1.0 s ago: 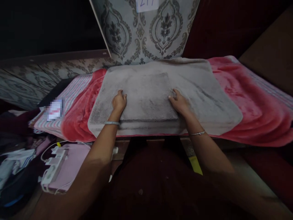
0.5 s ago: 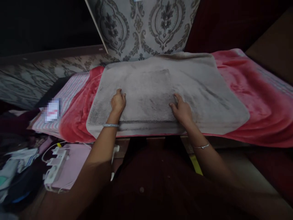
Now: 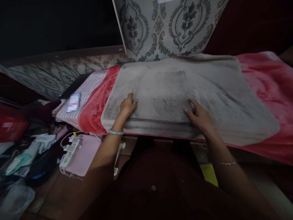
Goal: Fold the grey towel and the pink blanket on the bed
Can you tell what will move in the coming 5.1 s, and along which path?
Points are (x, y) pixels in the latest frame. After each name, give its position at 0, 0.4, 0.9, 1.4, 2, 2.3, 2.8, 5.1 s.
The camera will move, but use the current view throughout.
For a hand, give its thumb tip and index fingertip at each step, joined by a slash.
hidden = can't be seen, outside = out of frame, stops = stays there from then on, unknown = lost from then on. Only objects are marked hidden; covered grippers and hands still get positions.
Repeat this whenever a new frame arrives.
small folded grey towel: (161, 98) (160, 97) (163, 95) (160, 96) (161, 95) (160, 95) (156, 91) hidden
left hand: (135, 100)/(132, 93) (134, 102)/(130, 95) (152, 111)/(151, 101) (159, 124)/(161, 114) (157, 120)/(158, 108) (144, 119)/(145, 107) (140, 109)/(123, 99) unknown
right hand: (185, 109)/(188, 100) (186, 111)/(187, 102) (172, 114)/(170, 105) (189, 110)/(191, 101) (183, 110)/(191, 98) (184, 110)/(192, 99) (184, 106)/(187, 100) unknown

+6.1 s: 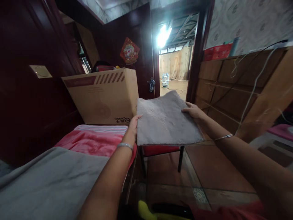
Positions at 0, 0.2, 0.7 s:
small folded grey towel: (165, 119) (166, 125) (170, 126)
left hand: (143, 116)/(146, 114) (148, 118)/(148, 117) (150, 118)/(147, 120)
right hand: (182, 111)/(177, 104) (183, 113)/(181, 108) (185, 110)/(184, 106)

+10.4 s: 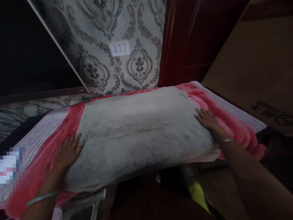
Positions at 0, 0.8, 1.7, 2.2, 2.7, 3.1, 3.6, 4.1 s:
large grey plush towel: (140, 128) (143, 133) (144, 128) (144, 130) (145, 131) (146, 134) (147, 132) (149, 131)
left hand: (82, 141)/(81, 134) (64, 166)/(68, 159) (79, 167)/(76, 158) (67, 177)/(66, 177) (65, 179)/(66, 181) (61, 178)/(60, 182) (64, 174)/(60, 168) (96, 147)/(93, 137)
right hand: (194, 114)/(195, 109) (218, 129)/(217, 126) unknown

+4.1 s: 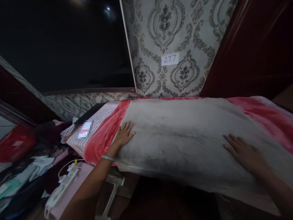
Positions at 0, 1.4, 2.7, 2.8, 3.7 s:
large grey plush towel: (183, 134) (172, 128) (166, 126) stops
left hand: (134, 133)/(133, 124) (129, 104)/(127, 103) (142, 107)/(140, 103) (143, 106)/(140, 103) (141, 105)/(138, 102)
right hand: (225, 145)/(222, 136) (221, 143)/(221, 134) (184, 106)/(186, 103) (192, 108)/(194, 105) (218, 103)/(223, 100)

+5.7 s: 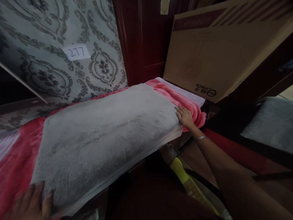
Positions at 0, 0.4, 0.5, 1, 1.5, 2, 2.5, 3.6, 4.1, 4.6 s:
large grey plush towel: (110, 130) (112, 132) (112, 131) (113, 131) (114, 129) (121, 127) (125, 126) (124, 128) (116, 128) (124, 126)
right hand: (177, 112)/(175, 108) (183, 118)/(184, 116) (182, 118)/(182, 118) (176, 117)/(174, 112) (155, 120)/(154, 114) (129, 139)/(124, 132) (139, 126)/(138, 120) (71, 179)/(64, 171) (130, 122)/(127, 116) (152, 111)/(152, 107)

